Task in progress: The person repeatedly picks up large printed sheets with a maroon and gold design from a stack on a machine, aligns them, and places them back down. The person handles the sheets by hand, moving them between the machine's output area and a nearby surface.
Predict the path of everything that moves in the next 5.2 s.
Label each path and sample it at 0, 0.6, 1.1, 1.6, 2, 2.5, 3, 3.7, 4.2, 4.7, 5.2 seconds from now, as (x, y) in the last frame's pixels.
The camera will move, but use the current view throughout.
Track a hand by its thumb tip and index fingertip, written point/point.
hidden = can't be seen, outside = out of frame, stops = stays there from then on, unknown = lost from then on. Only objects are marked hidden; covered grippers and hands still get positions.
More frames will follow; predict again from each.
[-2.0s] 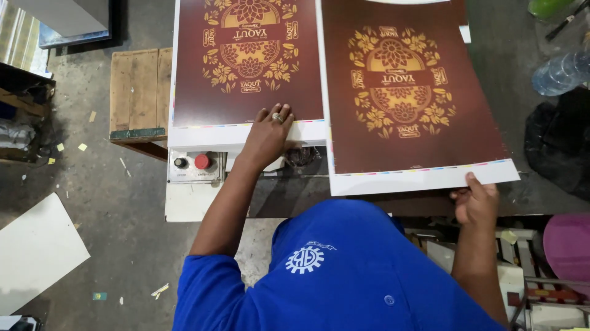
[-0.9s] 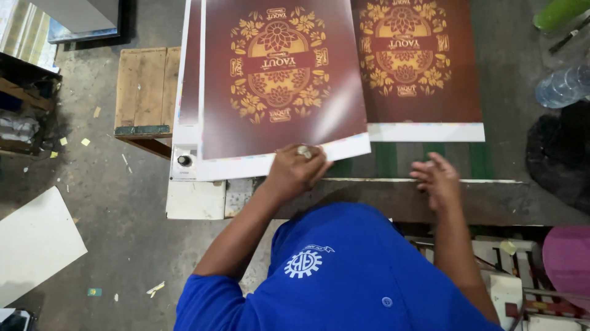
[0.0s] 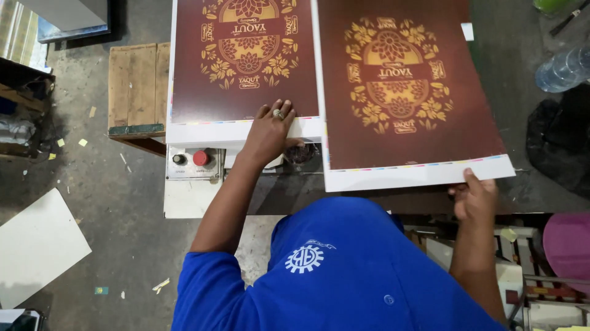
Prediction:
maroon and gold printed sheet: (395, 74) (409, 83) (402, 28) (402, 28) hidden hidden hidden hidden hidden hidden hidden
maroon and gold printed sheet: (248, 35) (253, 41) (259, 48) (298, 63) (388, 60) (414, 87) (403, 56) (414, 2) hidden hidden hidden
maroon and gold printed sheet: hidden hidden hidden (191, 54) (191, 54) (249, 35) (258, 47) (290, 63) (389, 62) (417, 86) (400, 38)
maroon and gold printed sheet: hidden hidden hidden hidden hidden hidden hidden (189, 43) (189, 43) (246, 33) (245, 37)
left hand: (301, 143)/(292, 110) (288, 115)/(283, 113) (310, 145)/(304, 137) (353, 162)/(349, 146) (308, 136)/(296, 105) (296, 126)/(291, 120) (301, 132)/(294, 128) (360, 176)/(349, 169) (311, 134)/(299, 109) (299, 135)/(292, 113) (287, 116)/(281, 121)
right hand: (467, 169)/(471, 162) (477, 177)/(482, 171) (442, 151)/(446, 142) (385, 158)/(379, 158) (465, 165)/(467, 159) (492, 185)/(492, 181) (472, 143)/(473, 136) (375, 169)/(371, 162) (462, 166)/(468, 158) (489, 180)/(493, 174) (466, 113)/(470, 107)

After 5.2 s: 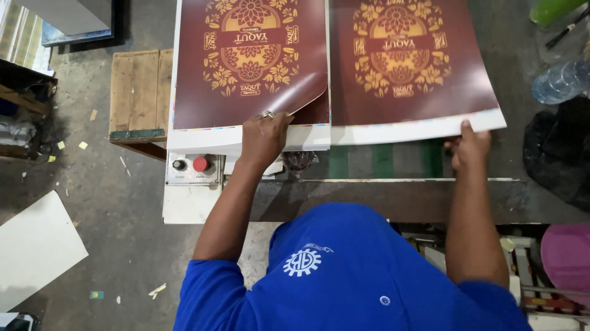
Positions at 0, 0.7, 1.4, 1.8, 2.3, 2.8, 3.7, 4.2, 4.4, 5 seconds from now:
maroon and gold printed sheet: (401, 45) (420, 4) hidden hidden hidden hidden hidden hidden hidden hidden
maroon and gold printed sheet: (251, 40) (300, 61) (409, 73) (408, 82) (401, 10) outside hidden hidden hidden hidden
maroon and gold printed sheet: hidden (195, 43) (195, 43) (251, 34) (250, 32) (245, 30) (412, 76) (409, 40) (405, 3) outside
maroon and gold printed sheet: hidden hidden hidden hidden hidden hidden (255, 37) (257, 37) (258, 29) (311, 29)
left hand: (289, 118)/(283, 123) (365, 180)/(353, 167) (305, 141)/(299, 114) (294, 127)/(298, 119) (300, 115)/(285, 124) (331, 129)/(331, 119) (288, 137)/(280, 110) (283, 130)/(278, 134) (281, 138)/(280, 138) (357, 159)/(354, 143)
right hand: (464, 120)/(468, 114) (373, 169)/(365, 165) (478, 174)/(480, 168) (475, 178)/(477, 171) (459, 82)/(457, 81) (383, 138)/(374, 126) (496, 173)/(500, 162) (479, 127)/(479, 122) (474, 79)/(471, 75) (367, 159)/(357, 150)

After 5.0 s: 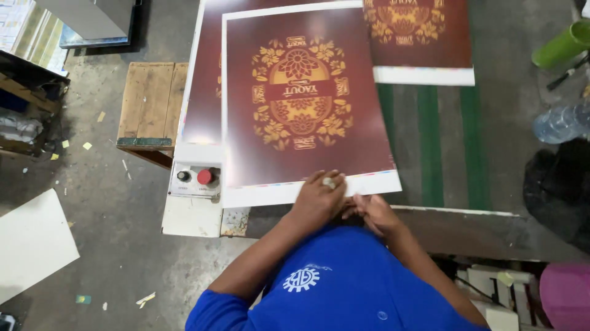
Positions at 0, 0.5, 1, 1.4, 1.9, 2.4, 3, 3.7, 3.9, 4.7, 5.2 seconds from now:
maroon and gold printed sheet: (300, 91) (405, 104) (421, 99) (440, 44) (440, 44) hidden hidden hidden hidden hidden hidden
maroon and gold printed sheet: (206, 64) (206, 64) (265, 70) (266, 70) (316, 96) (405, 113) (411, 95) (460, 26) (460, 26) (460, 26) hidden
maroon and gold printed sheet: hidden hidden hidden hidden (217, 65) (217, 65) (283, 68) (401, 92) (400, 110) (458, 130) (418, 100)
maroon and gold printed sheet: hidden hidden hidden hidden hidden hidden hidden (272, 76) (272, 76) (287, 69) (276, 75)
left hand: (345, 198)/(343, 182) (311, 175)/(289, 140) (295, 176)/(284, 159) (278, 154)/(278, 151) (362, 212)/(358, 194) (307, 172)/(290, 142) (287, 165)/(295, 155) (386, 200)/(385, 192) (371, 188)/(372, 181) (284, 159)/(297, 144) (298, 168)/(293, 167)
right hand: (356, 195)/(348, 185) (450, 205)/(454, 199) (447, 189)/(450, 182) (436, 140)/(432, 136) (365, 195)/(357, 193) (467, 218)/(470, 211) (451, 181)/(452, 176) (384, 199)/(373, 189) (412, 193)/(406, 188) (468, 221)/(468, 213) (454, 184)/(454, 178)

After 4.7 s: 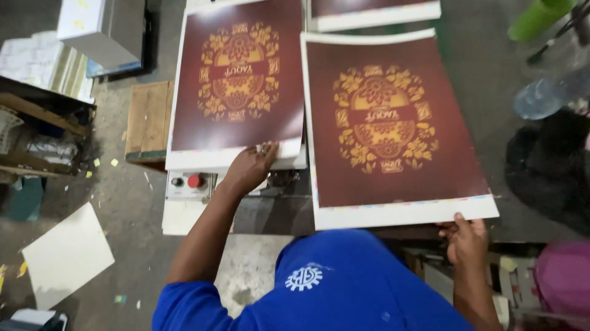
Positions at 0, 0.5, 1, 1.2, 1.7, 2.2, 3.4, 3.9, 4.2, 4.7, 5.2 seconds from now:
maroon and gold printed sheet: (383, 116) (331, 89) (304, 18) (304, 18) (304, 18) hidden hidden hidden hidden hidden hidden
maroon and gold printed sheet: (239, 70) (212, 76) (204, 73) (229, 96) (335, 97) (372, 115) (235, 7) (235, 7) hidden hidden hidden
maroon and gold printed sheet: hidden hidden hidden (167, 92) (167, 92) (230, 77) (242, 86) (350, 100) (357, 102) (366, 56) (361, 13)
maroon and gold printed sheet: hidden hidden hidden hidden hidden hidden (177, 92) (177, 92) (209, 65) (224, 71) (247, 80)
left hand: (263, 158)/(274, 142) (270, 165)/(266, 164) (261, 158)/(260, 151) (320, 187)/(319, 181) (277, 169)/(258, 139) (250, 147)/(248, 147) (294, 184)/(289, 166) (248, 159)/(245, 139) (224, 145)/(227, 137) (227, 160)/(229, 150) (286, 174)/(284, 161)
right hand: (458, 214)/(459, 205) (442, 175)/(443, 169) (405, 151)/(405, 146) (347, 191)/(343, 178) (427, 186)/(429, 176) (451, 209)/(454, 199) (371, 165)/(375, 157) (446, 198)/(449, 191) (440, 202)/(444, 194) (428, 132)/(428, 128) (345, 178)/(343, 160)

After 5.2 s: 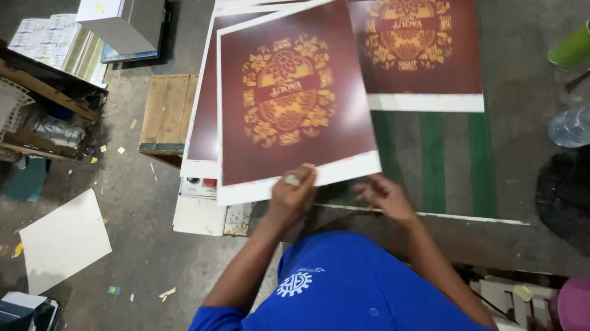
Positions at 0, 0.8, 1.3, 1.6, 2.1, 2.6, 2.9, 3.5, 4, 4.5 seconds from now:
maroon and gold printed sheet: (289, 89) (413, 118) (415, 92) (421, 59) (421, 59) hidden hidden hidden hidden hidden
maroon and gold printed sheet: (205, 92) (266, 77) (273, 82) (265, 78) (317, 94) (407, 109) (426, 120) (424, 64) stops
maroon and gold printed sheet: hidden hidden hidden hidden (219, 84) (219, 84) (266, 76) (271, 87) (317, 96) (397, 112)
left hand: (314, 185)/(314, 171) (268, 167)/(272, 153) (282, 179)/(282, 164) (250, 160)/(253, 147) (352, 201)/(349, 182) (290, 180)/(285, 152) (273, 161)/(274, 152) (285, 176)/(287, 165) (363, 202)/(360, 185) (288, 168)/(283, 141)
right hand: (369, 190)/(368, 172) (461, 223)/(463, 216) (444, 181)/(444, 173) (437, 156)/(438, 149) (365, 184)/(358, 180) (461, 212)/(462, 204) (475, 225)/(477, 217) (457, 160)/(454, 157) (375, 193)/(370, 185) (473, 214)/(478, 201)

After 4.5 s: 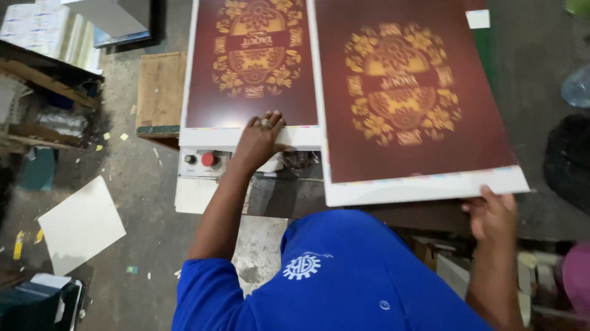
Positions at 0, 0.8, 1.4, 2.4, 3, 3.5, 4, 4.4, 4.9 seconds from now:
maroon and gold printed sheet: (398, 82) (415, 68) (421, 3) hidden hidden hidden hidden hidden hidden
maroon and gold printed sheet: (257, 42) (267, 56) (267, 42) (434, 87) (417, 39) outside outside hidden hidden
maroon and gold printed sheet: hidden hidden hidden (270, 48) (274, 57) (315, 75) (403, 82) (429, 100) (413, 46)
maroon and gold printed sheet: hidden hidden hidden hidden hidden (213, 50) (213, 50) (265, 47) (259, 42)
left hand: (288, 148)/(281, 120) (286, 153)/(288, 147) (285, 144)/(289, 131) (285, 147)/(286, 132) (289, 144)/(290, 132) (367, 184)/(364, 163) (302, 148)/(291, 113) (290, 137)/(287, 124) (272, 122)/(273, 113)
right hand: (483, 187)/(490, 173) (475, 166)/(482, 155) (424, 144)/(425, 133) (504, 196)/(508, 189) (471, 131)/(467, 126) (380, 171)/(375, 166) (484, 182)/(488, 173) (499, 200)/(504, 192) (469, 135)/(466, 130)

